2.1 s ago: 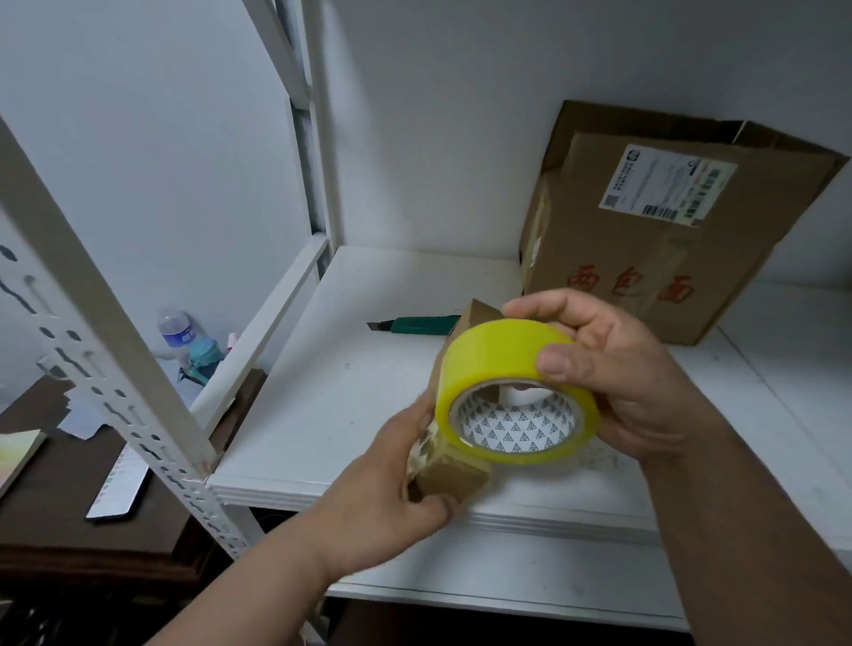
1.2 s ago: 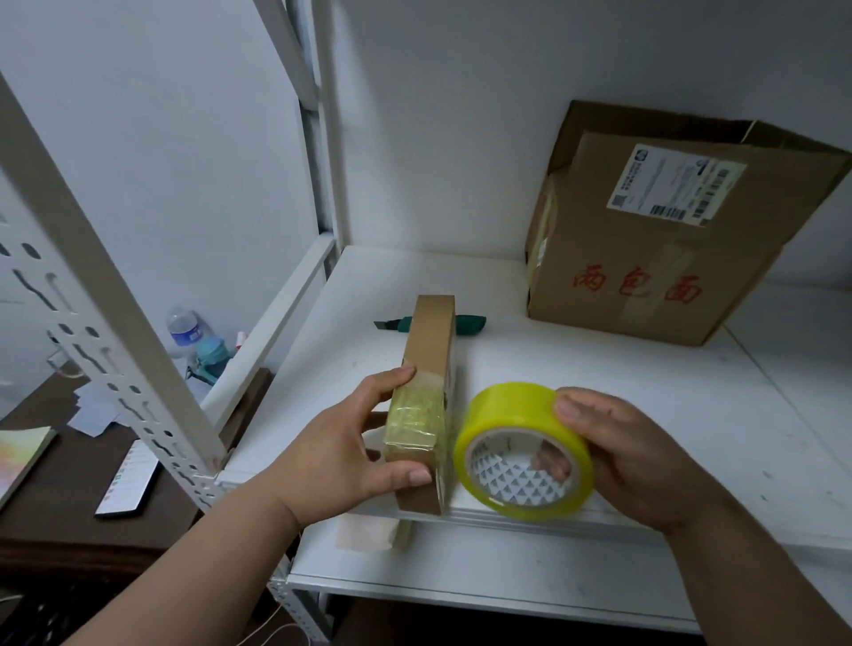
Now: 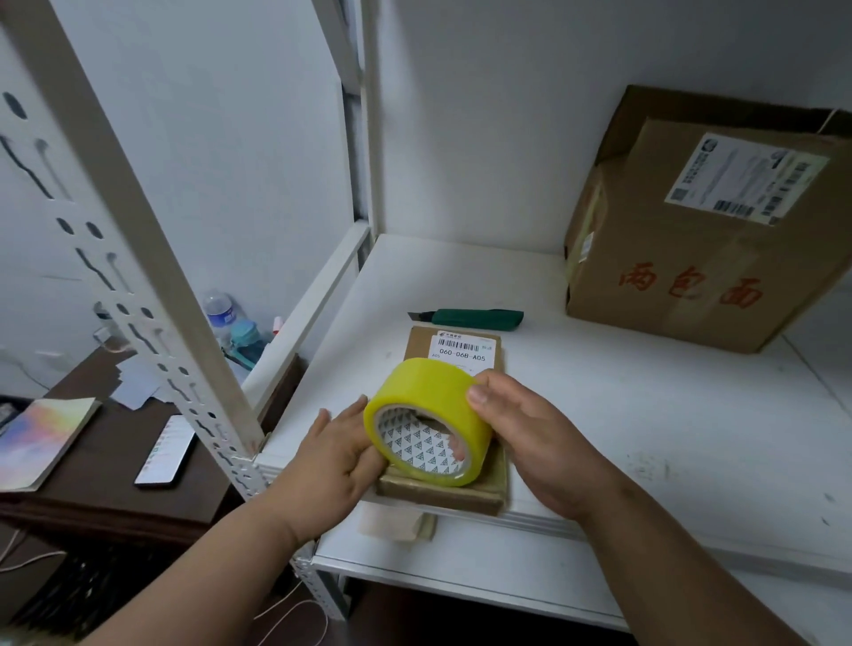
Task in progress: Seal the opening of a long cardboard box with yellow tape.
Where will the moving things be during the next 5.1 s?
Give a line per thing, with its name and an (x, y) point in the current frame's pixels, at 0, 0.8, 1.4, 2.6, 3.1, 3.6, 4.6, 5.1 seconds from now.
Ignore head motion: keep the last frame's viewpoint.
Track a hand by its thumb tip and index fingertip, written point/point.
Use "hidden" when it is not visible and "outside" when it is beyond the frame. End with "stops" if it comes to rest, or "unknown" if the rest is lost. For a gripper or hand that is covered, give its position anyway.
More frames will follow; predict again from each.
yellow tape roll: (427, 422) (568, 479) (584, 443) (507, 413) (492, 435) (454, 437) (567, 459) (591, 485)
long flat cardboard box: (449, 413) (450, 420) (449, 396) (417, 387) (431, 394) (451, 420) (452, 421) (460, 423)
left hand: (382, 442)/(412, 451) (428, 481)/(448, 421) (449, 475)/(446, 410) (419, 474)/(408, 358) (426, 475)/(402, 383) (425, 497)/(403, 420) (435, 500)/(417, 419) (463, 523)/(437, 427)
right hand: (464, 385)/(450, 407) (525, 428)/(554, 446) (624, 442)/(591, 415) (534, 359)/(529, 403) (503, 374)/(510, 391) (417, 378)/(448, 376) (559, 404)/(581, 432) (533, 447)/(580, 450)

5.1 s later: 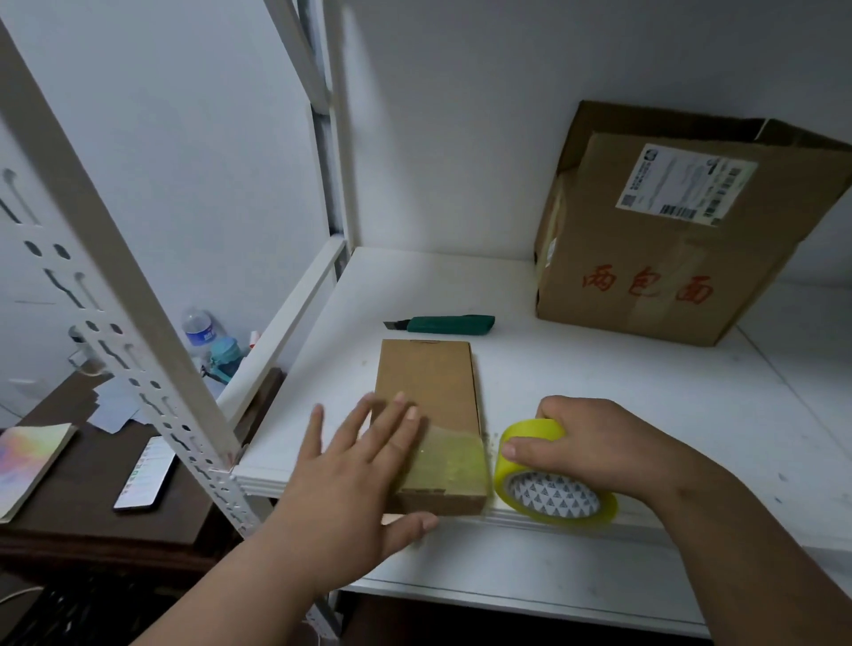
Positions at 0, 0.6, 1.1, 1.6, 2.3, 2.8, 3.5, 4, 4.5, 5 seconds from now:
yellow tape roll: (552, 474) (551, 472) (480, 380) (490, 375) (488, 423) (382, 424) (534, 470) (535, 472) (503, 457) (465, 443)
long flat cardboard box: (430, 424) (428, 421) (448, 412) (437, 407) (418, 395) (400, 408) (404, 418) (409, 417) (405, 387) (403, 361)
left hand: (434, 519)/(410, 429) (454, 505)/(438, 423) (464, 489)/(447, 384) (450, 483)/(443, 362) (430, 487)/(407, 367) (361, 477)/(366, 396) (367, 482)/(369, 402) (400, 508)/(393, 441) (373, 453)/(393, 411) (401, 407)/(397, 375)
right hand: (497, 442)/(542, 443) (556, 461)/(547, 454) (537, 353)/(498, 317) (523, 303)/(511, 361) (501, 349)/(510, 404) (404, 388)/(387, 400) (498, 419)/(531, 440) (490, 431)/(529, 440) (490, 418)/(491, 421) (465, 417)/(451, 385)

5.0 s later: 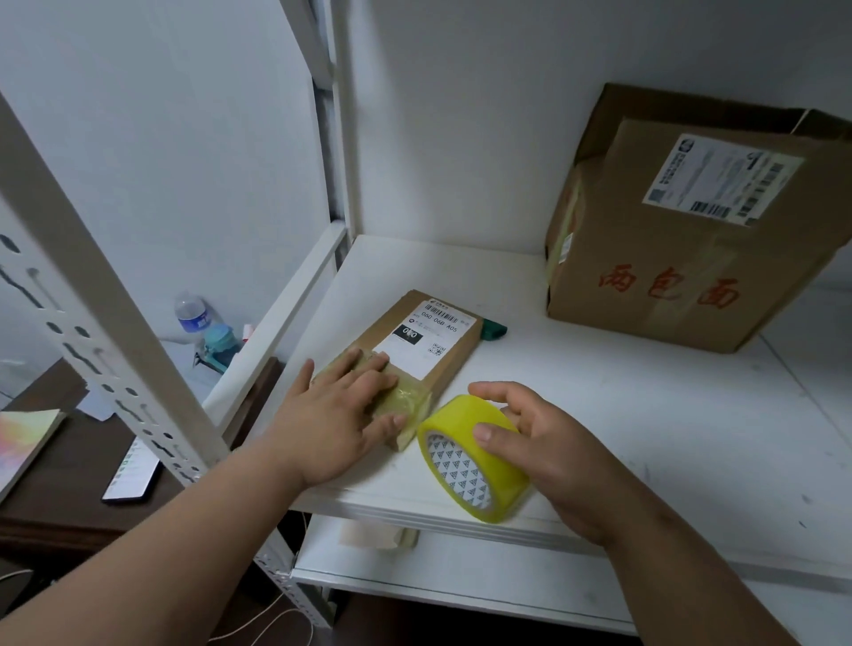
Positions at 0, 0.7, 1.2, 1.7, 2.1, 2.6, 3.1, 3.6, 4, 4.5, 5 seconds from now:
yellow tape roll: (474, 458) (429, 446) (420, 436) (421, 432) (419, 429) (420, 432) (425, 438) (425, 441) (426, 441) (425, 441) (422, 448)
long flat cardboard box: (407, 364) (427, 336) (428, 331) stops
green utility knife: (490, 329) (490, 329) (490, 329) (490, 329) (500, 289) (522, 267) (483, 286) (452, 323) (445, 330) (438, 354) (500, 358)
left hand: (405, 417)/(400, 377) (385, 352)/(399, 329) (379, 331)/(368, 304) (389, 345)/(373, 382) (386, 351)/(394, 394) (408, 371)/(417, 404) (412, 390)/(416, 398) (424, 386)/(412, 398) (414, 383)/(409, 401) (420, 383)/(410, 395) (422, 413)/(407, 399)
right hand: (476, 434)/(461, 395) (430, 424)/(428, 382) (435, 397)/(432, 380) (525, 305)/(521, 300) (505, 320)/(505, 333) (524, 316)/(506, 308) (493, 302)/(478, 318) (480, 332)/(462, 322) (483, 335)/(456, 332) (481, 357)/(458, 356) (527, 375)/(509, 357)

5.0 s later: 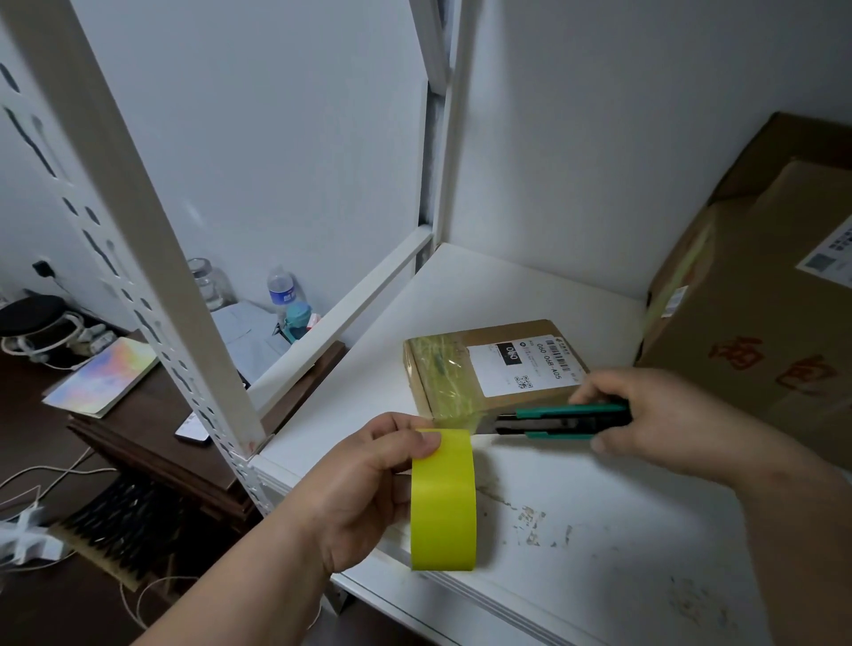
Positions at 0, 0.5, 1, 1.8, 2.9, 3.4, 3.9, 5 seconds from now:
yellow tape roll: (443, 499) (440, 495) (438, 502) (424, 498) (430, 499) (430, 501) (310, 479) (317, 421)
green utility knife: (559, 421) (578, 476) (609, 483) stops
left hand: (452, 461)/(443, 437) (447, 469)/(449, 418) (451, 487)/(453, 429) (432, 480)/(419, 390) (438, 478)/(446, 421) (438, 485)/(442, 421) (357, 408)/(350, 373) (471, 413)/(456, 357)
right hand: (590, 445)/(571, 419) (570, 435)/(557, 400) (444, 418)/(451, 409) (450, 410)/(444, 419) (446, 421)/(433, 412) (433, 424)/(426, 421) (386, 410)/(379, 399) (483, 417)/(474, 378)

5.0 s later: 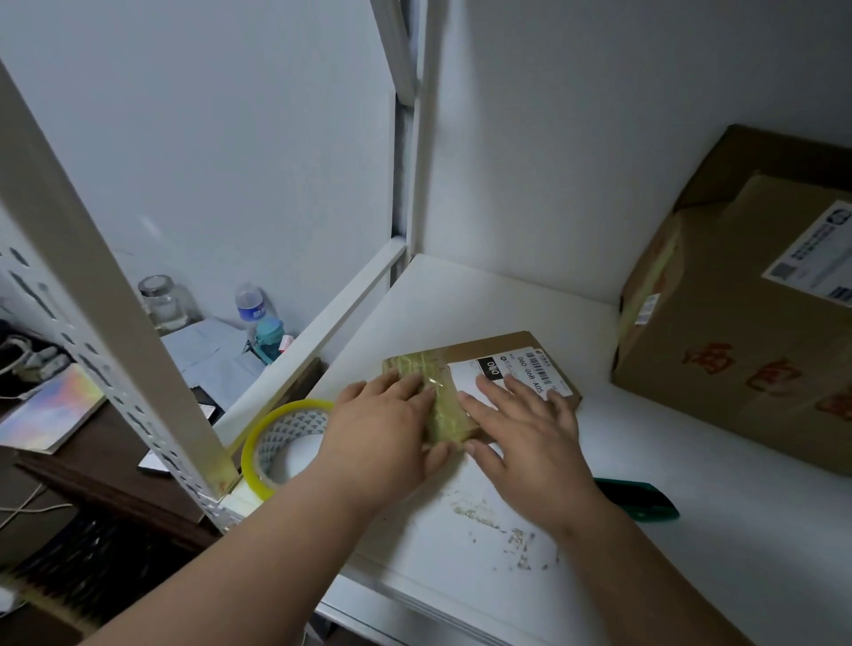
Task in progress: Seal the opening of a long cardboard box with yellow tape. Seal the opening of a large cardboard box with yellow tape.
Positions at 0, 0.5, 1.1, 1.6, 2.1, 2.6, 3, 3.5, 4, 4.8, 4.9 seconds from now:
long flat cardboard box: (479, 386) (481, 387) (632, 447) outside outside hidden hidden hidden hidden hidden hidden
green utility knife: (626, 498) (626, 498) (626, 498) (626, 498) (626, 498) (626, 498) (626, 498) (626, 498) (626, 498) (638, 507) (608, 488)
left hand: (456, 434)/(437, 375) (472, 443)/(432, 401) (564, 473)/(538, 417) outside outside outside unknown
right hand: (468, 438)/(456, 395) (530, 407)/(552, 364) (730, 458)/(708, 443) outside outside unknown

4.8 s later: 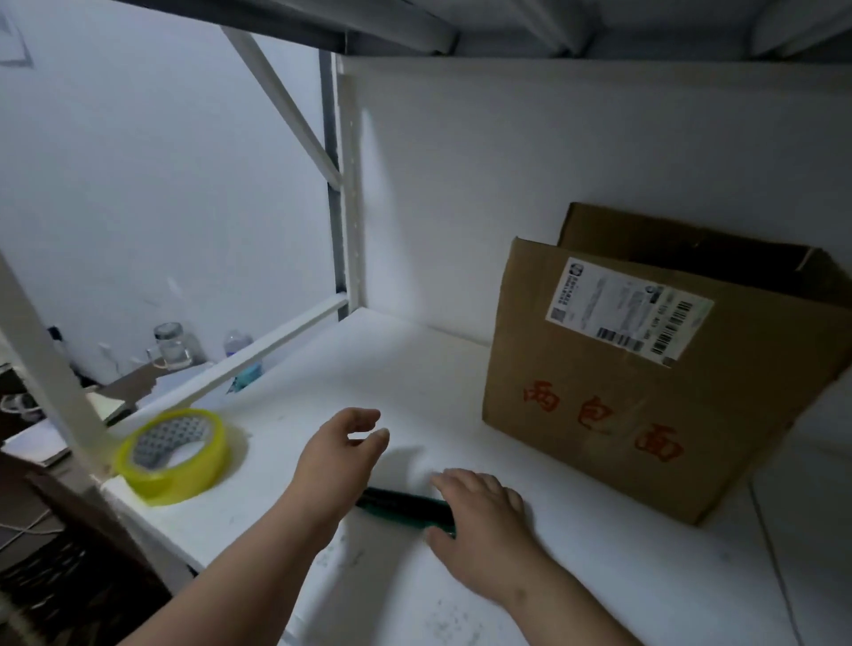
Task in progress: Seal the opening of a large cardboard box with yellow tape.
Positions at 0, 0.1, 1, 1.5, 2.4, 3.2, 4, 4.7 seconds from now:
green utility knife: (413, 510) (398, 495) (665, 569) (665, 569) hidden hidden hidden hidden
large cardboard box with red characters: (652, 362) (652, 362) (629, 353) (446, 352) (313, 502) (351, 478) (351, 453) (386, 477)
left hand: (381, 426)/(379, 410) (371, 409)/(372, 394) (507, 381)/(527, 334) (327, 306)/(336, 345) (86, 369)/(179, 430) (165, 460)/(280, 396) (205, 470)/(323, 375) (262, 379)/(280, 301)
right hand: (426, 514)/(425, 469) (411, 499)/(414, 475) (673, 479)/(742, 415) (519, 457)/(553, 425) (479, 627)/(554, 556) outside/(545, 545) (415, 481)/(468, 413) (549, 473)/(638, 401)

